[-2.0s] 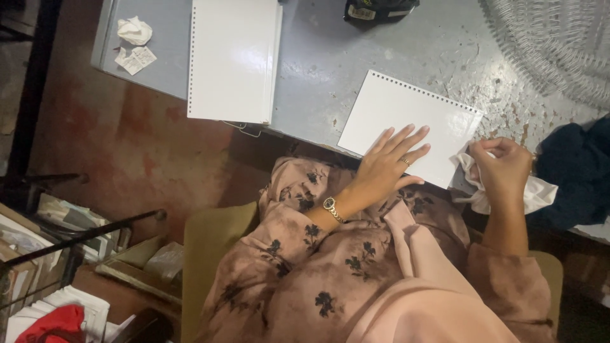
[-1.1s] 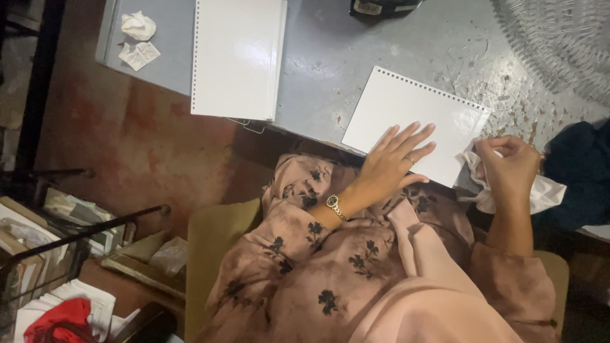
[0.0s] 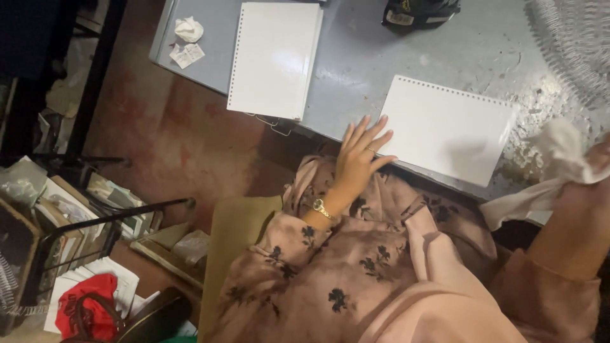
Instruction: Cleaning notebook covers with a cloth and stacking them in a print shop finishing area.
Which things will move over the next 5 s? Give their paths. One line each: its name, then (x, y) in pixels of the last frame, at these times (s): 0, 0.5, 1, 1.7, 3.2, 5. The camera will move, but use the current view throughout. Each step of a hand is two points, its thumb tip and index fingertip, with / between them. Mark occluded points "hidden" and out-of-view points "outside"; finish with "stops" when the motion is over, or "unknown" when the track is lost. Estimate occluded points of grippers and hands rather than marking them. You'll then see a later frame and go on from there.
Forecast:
white hole-punched notebook cover: (445, 131) (445, 131) (445, 131) (445, 131) (403, 113) (449, 118)
white cloth: (558, 171) (498, 126) (438, 126) (440, 131) (491, 194) hidden
left hand: (395, 157)/(393, 131) (410, 156)/(399, 139) (406, 157)/(395, 139) (403, 158)/(396, 137) (323, 125)/(320, 126) (401, 156)/(395, 120)
right hand: (599, 97)/(592, 99) (463, 130)/(488, 100) (416, 141)/(402, 120) (422, 146)/(405, 116) (533, 142)/(534, 147) unknown

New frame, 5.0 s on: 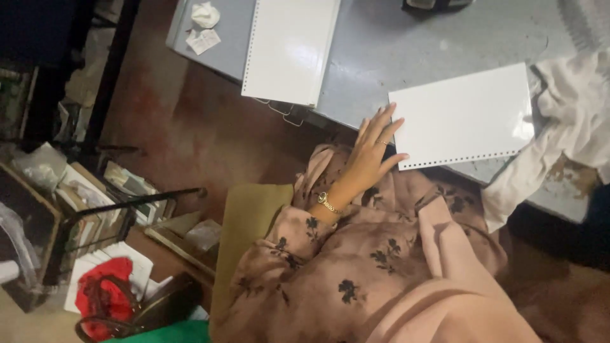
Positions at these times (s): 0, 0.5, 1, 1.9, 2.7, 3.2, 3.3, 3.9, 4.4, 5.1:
dark navy cloth: hidden hidden (495, 141) (516, 145) (523, 141) (526, 137) (522, 138) (522, 135) (510, 147) (511, 156)
left hand: (409, 156)/(404, 119) (409, 159)/(403, 122) (405, 160)/(398, 122) (405, 160)/(398, 122) (404, 161)/(399, 125) (403, 159)/(398, 123) (403, 160)/(398, 124) (404, 158)/(399, 124) (406, 155)/(400, 121) (410, 167)/(385, 108)

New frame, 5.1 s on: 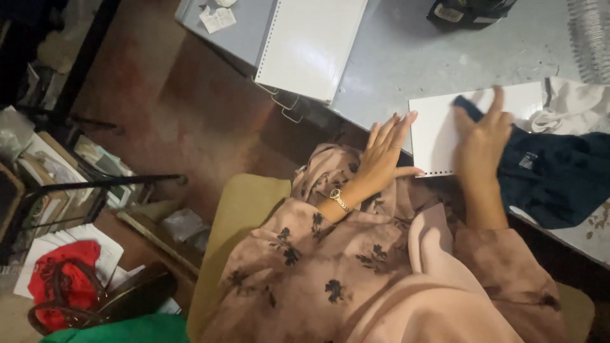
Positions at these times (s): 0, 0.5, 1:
dark navy cloth: (548, 173) (552, 177) (568, 177)
left hand: (427, 176)/(410, 114) (423, 183)/(413, 117) (425, 180)/(419, 124)
right hand: (457, 118)/(450, 117) (427, 165)/(420, 157) (465, 174)/(455, 161)

